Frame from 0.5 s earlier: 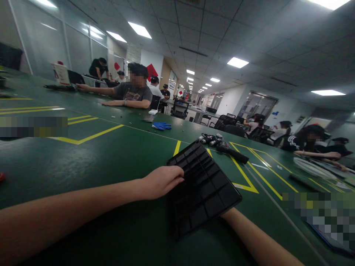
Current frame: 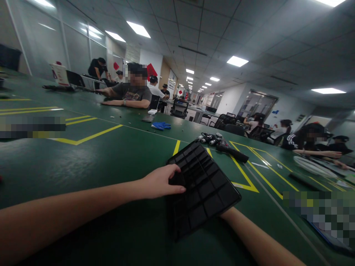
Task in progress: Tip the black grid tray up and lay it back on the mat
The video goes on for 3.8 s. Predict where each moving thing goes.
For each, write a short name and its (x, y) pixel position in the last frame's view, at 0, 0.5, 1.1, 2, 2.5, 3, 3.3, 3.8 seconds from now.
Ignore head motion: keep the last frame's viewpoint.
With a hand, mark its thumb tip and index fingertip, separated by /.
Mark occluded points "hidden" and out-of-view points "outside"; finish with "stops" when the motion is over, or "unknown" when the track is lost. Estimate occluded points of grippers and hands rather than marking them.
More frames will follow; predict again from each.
black grid tray: (200, 189) (177, 160) (148, 147) stops
small black plastic bracket: hidden (218, 167) (230, 173) (235, 176) (235, 176) (235, 176) (228, 173) (227, 172)
left hand: (184, 189)/(180, 175) (170, 161)/(162, 158) (147, 140)/(149, 138) unknown

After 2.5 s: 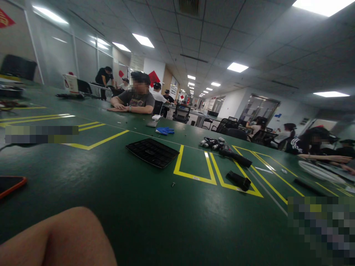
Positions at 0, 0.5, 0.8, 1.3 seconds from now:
small black plastic bracket: (239, 180) (239, 180) (231, 177) (230, 176)

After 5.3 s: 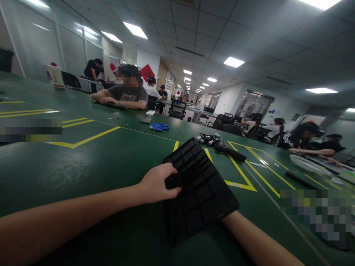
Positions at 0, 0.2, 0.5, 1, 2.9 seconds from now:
black grid tray: (197, 190) (178, 167) (145, 149) (136, 148) (136, 148)
small black plastic bracket: hidden hidden (230, 169) (237, 176) (237, 176)
left hand: (178, 189)/(176, 178) (167, 168)/(162, 163) (148, 150)/(138, 153) (158, 161)/(169, 154) (182, 199)/(189, 187)

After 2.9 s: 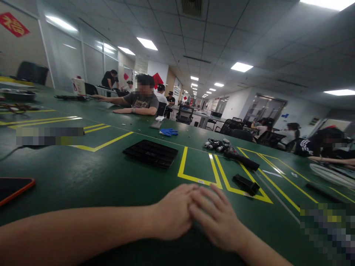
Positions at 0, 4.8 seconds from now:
black grid tray: (151, 154) (207, 195)
left hand: (195, 206)/(202, 194) (185, 187)/(183, 190)

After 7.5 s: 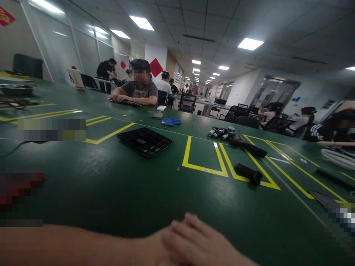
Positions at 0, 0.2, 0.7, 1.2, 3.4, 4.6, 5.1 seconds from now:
black grid tray: (145, 142) (145, 142) (145, 142) (148, 142) (212, 190) stops
small black plastic bracket: (248, 174) (246, 173) (241, 172) (244, 172) hidden hidden hidden
left hand: outside/(217, 237) (191, 190)/(198, 174) (174, 178)/(183, 173) (151, 140)/(140, 139) (190, 173)/(187, 177) (192, 177)/(184, 173) (194, 191)/(188, 172)
right hand: (191, 265)/(174, 236) (231, 179)/(229, 164) (242, 175)/(241, 167) (243, 175)/(241, 167) unknown

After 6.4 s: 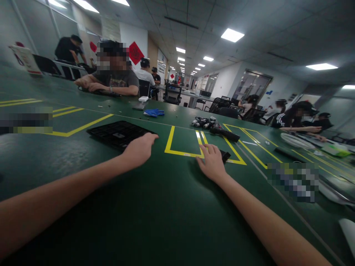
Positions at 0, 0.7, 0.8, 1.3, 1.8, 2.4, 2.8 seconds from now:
small black plastic bracket: (224, 156) (224, 156) (224, 156) (224, 156) (224, 156) (224, 156) (212, 152)
left hand: (148, 144)/(156, 138) (180, 235)/(182, 233) (179, 237)/(182, 234) (181, 234)/(184, 233) (188, 220)/(194, 217) (176, 185)/(183, 164) (169, 173)/(170, 159)
right hand: (198, 156)/(200, 145) (160, 227)/(149, 199) (161, 219)/(154, 199) (163, 196)/(154, 199) (171, 176)/(164, 177) (214, 145)/(213, 139) (214, 155)/(215, 149)

